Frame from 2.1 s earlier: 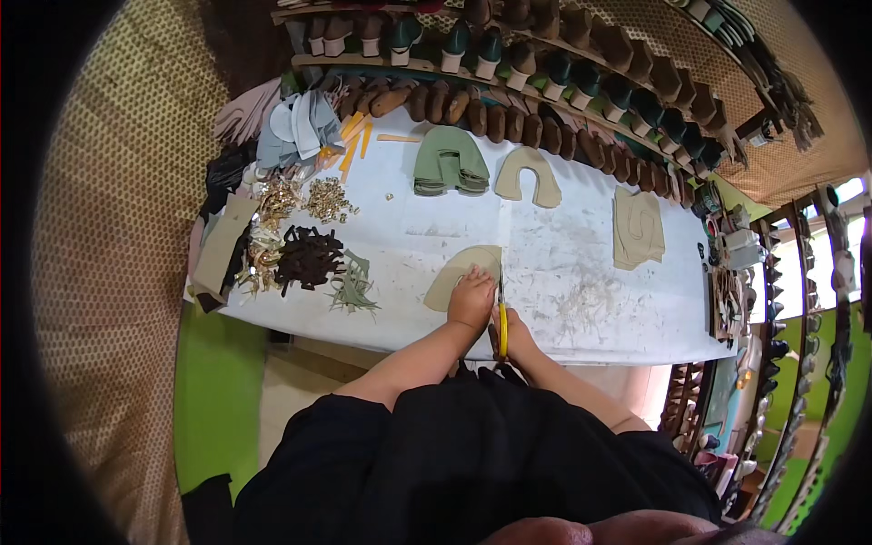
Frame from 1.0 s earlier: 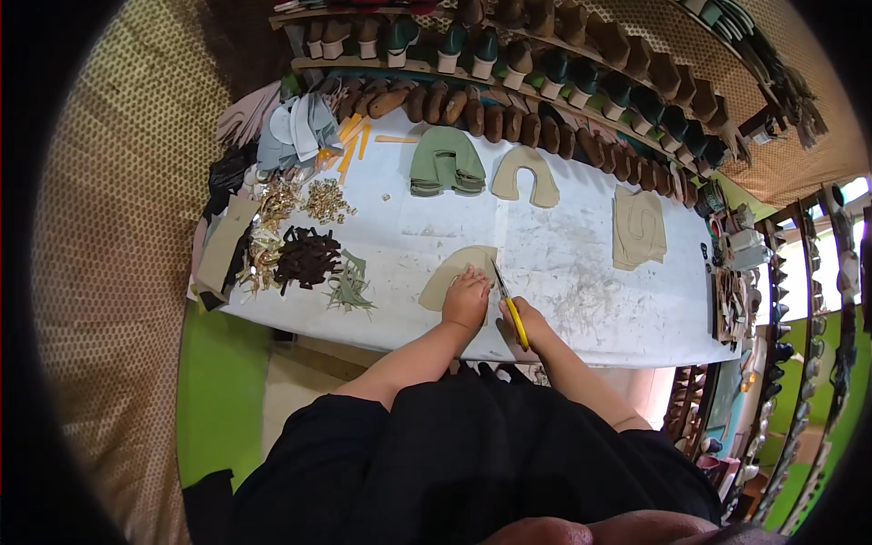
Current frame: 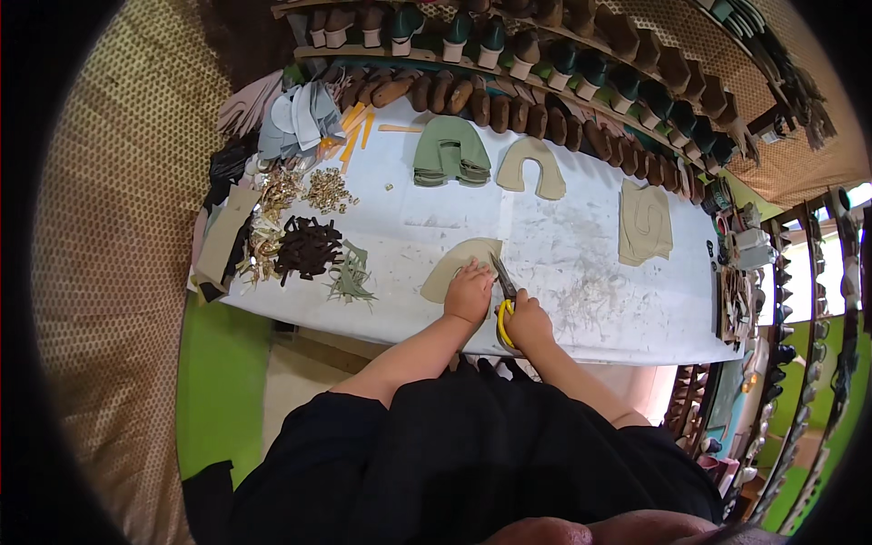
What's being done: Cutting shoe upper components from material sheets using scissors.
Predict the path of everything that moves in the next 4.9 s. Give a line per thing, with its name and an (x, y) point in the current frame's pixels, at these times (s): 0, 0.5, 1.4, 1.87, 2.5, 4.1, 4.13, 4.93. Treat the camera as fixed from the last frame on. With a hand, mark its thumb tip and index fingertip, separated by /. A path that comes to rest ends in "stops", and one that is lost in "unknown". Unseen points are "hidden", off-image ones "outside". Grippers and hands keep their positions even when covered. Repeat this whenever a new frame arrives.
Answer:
scissors with yellow and red handles: (508, 296) (513, 296) (518, 292) (514, 286) (521, 284) (519, 273) (519, 273) (535, 273)
right hand: (503, 309)/(522, 300) (506, 305)/(522, 301) (517, 291)/(518, 311) (507, 287)/(512, 303) (514, 286)/(520, 301) (514, 278)/(524, 289) (514, 278)/(523, 288) (530, 278)/(538, 289)

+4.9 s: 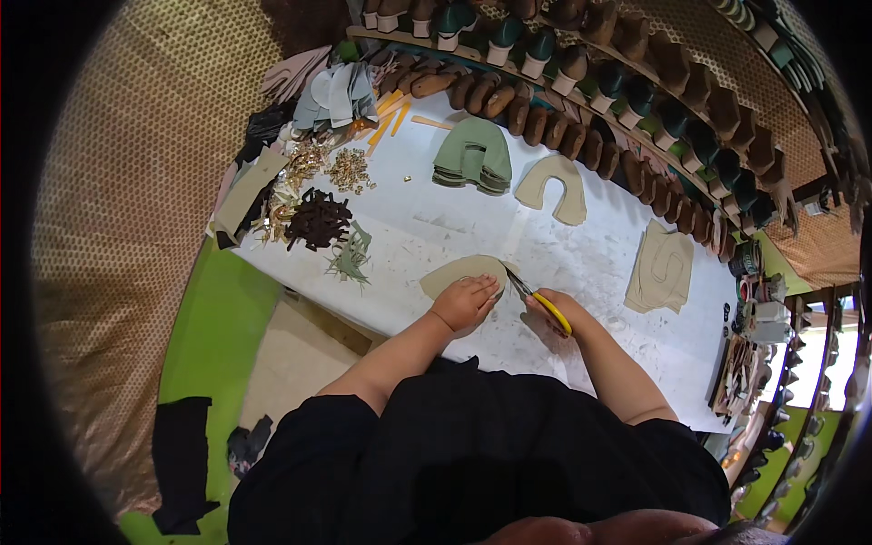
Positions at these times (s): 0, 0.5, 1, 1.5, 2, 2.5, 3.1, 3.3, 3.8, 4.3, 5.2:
scissors with yellow and red handles: (533, 296) (526, 316) (518, 325) (518, 324) (518, 328) (517, 322) (518, 319) (520, 317) (528, 316) (528, 318) (521, 307)
left hand: (490, 300)/(498, 285) (466, 302)/(487, 284) (495, 315)/(492, 276) (489, 308)/(494, 281) (488, 307)/(496, 293) (488, 309)/(498, 292) (488, 311)/(500, 293) (488, 311)/(499, 293) (489, 310)/(498, 294) (499, 311)/(502, 286) (499, 307)/(501, 299)
right hand: (525, 300)/(532, 312) (519, 319)/(525, 335) (513, 325)/(513, 343) (518, 321)/(511, 342) (512, 327)/(515, 353) (509, 324)/(511, 339) (509, 319)/(512, 334) (511, 319)/(517, 333) (519, 322)/(528, 330) (520, 322)/(528, 332) (513, 314)/(523, 321)

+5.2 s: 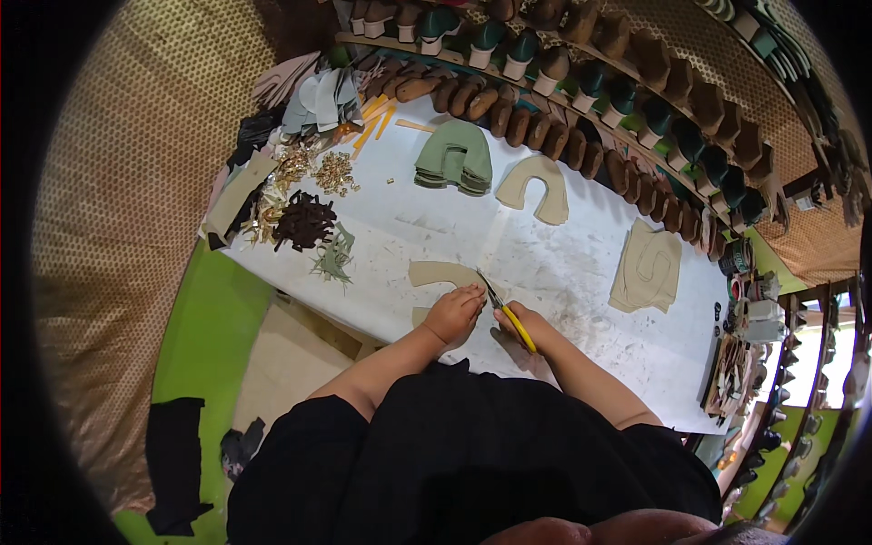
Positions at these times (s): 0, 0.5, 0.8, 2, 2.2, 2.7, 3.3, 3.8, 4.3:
scissors with yellow and red handles: (503, 307) (506, 312) (504, 312) (507, 329) (506, 331) (505, 333) (496, 329) (503, 329) (557, 335)
beige U-shaped shoe upper piece: (456, 275) (457, 275) (457, 276) (461, 290) (453, 279) (462, 287) stops
left hand: (481, 306)/(483, 298) (482, 306)/(485, 297) (481, 306)/(485, 297) (465, 327)/(468, 316) (476, 329)/(473, 302) (471, 323)/(473, 312) (473, 324)/(475, 316) stops
right hand: (494, 313)/(505, 321) (496, 321)/(514, 317) (495, 322)/(515, 316) (502, 330)/(510, 346) (500, 334)/(507, 349) (500, 334)/(505, 350) (485, 333)/(497, 342) (495, 333)/(508, 340) (554, 346)/(571, 336)

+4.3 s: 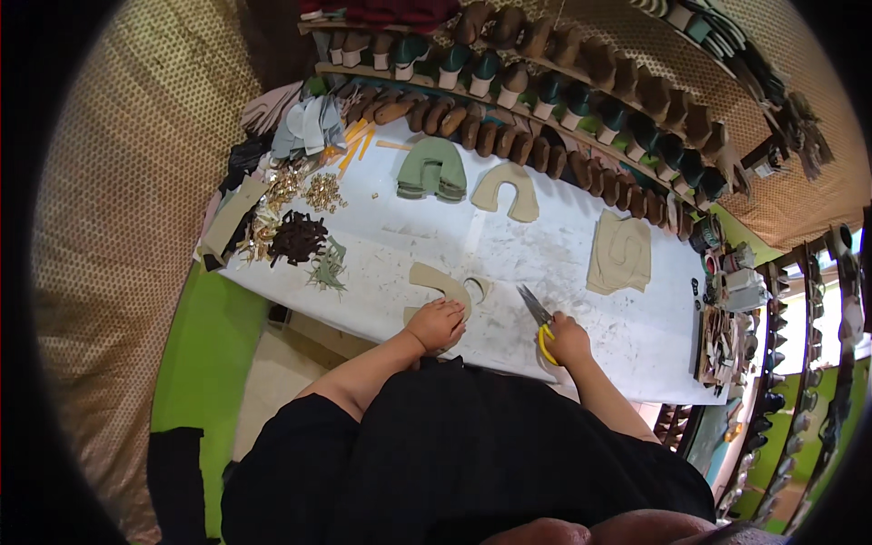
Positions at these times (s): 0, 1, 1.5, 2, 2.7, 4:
scissors with yellow and red handles: (542, 322) (569, 334) stops
beige U-shaped shoe upper piece: (452, 290) (452, 297) (452, 297) (445, 290) (429, 294) (542, 264)
thin curled offcut strip: (478, 285) (399, 249) (333, 256) hidden hidden hidden
left hand: (463, 325)/(463, 314) (394, 280)/(395, 246) (318, 281)/(319, 258) (291, 290)/(292, 274) (286, 273)/(288, 259) (486, 257)/(484, 231)
right hand: (541, 333)/(556, 323) (590, 364)/(604, 347) (544, 325)/(559, 306) (465, 321)/(459, 299) (461, 287)/(465, 264) (545, 264)/(542, 257)

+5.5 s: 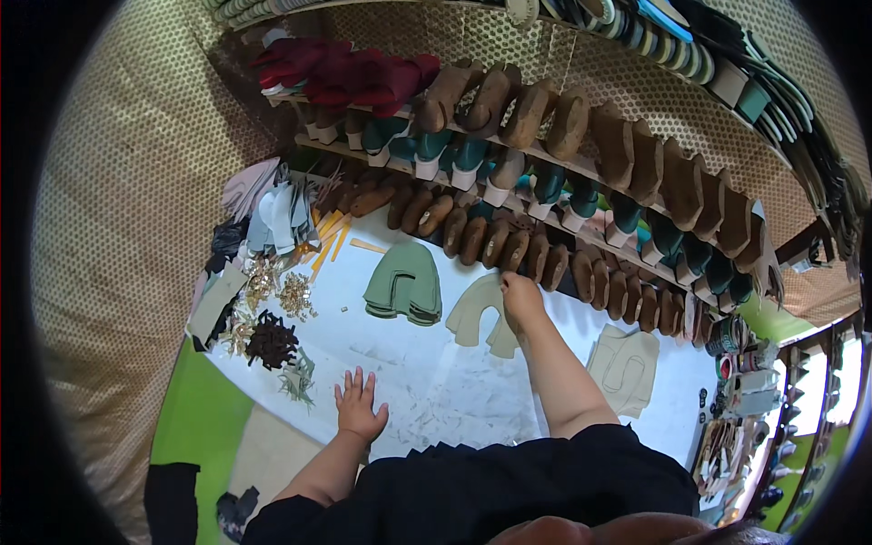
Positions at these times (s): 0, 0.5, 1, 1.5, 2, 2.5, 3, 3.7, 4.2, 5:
green and beige U-shaped shoe upper piece: (407, 262) (407, 262) (407, 262) (407, 262) (407, 262) (407, 262) (407, 262) (407, 262) (414, 258) (420, 377)
right hand: (502, 287)/(503, 283) (476, 305)/(485, 281) unknown

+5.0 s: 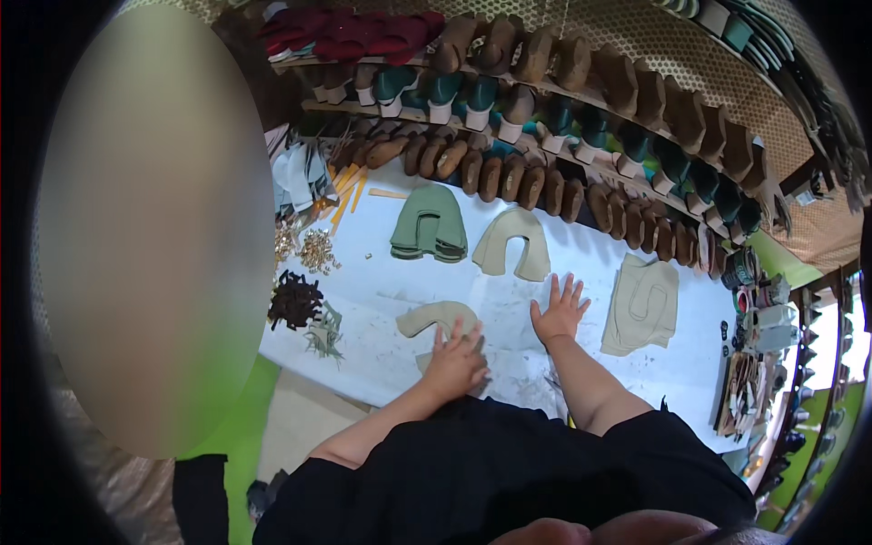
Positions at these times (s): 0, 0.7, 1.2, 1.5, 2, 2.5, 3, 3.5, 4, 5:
scissors with yellow and red handles: (589, 406) (589, 406) (589, 406) (589, 406) (589, 406) (589, 406) (589, 406) (578, 405) (573, 390) (572, 392)
green and beige U-shaped shoe upper piece: (450, 317) (458, 321) (462, 328) (461, 325) (455, 314) (436, 318) (485, 375) (471, 334) (463, 340) (464, 340)
left hand: (485, 373)/(479, 361) (420, 319)/(413, 308) (447, 328)/(442, 315) (439, 327)/(433, 299) (399, 363)/(397, 328) (399, 355)/(382, 313) (470, 394)/(451, 388) (452, 356)/(428, 325) (478, 406)/(472, 363) (462, 401)/(457, 367)

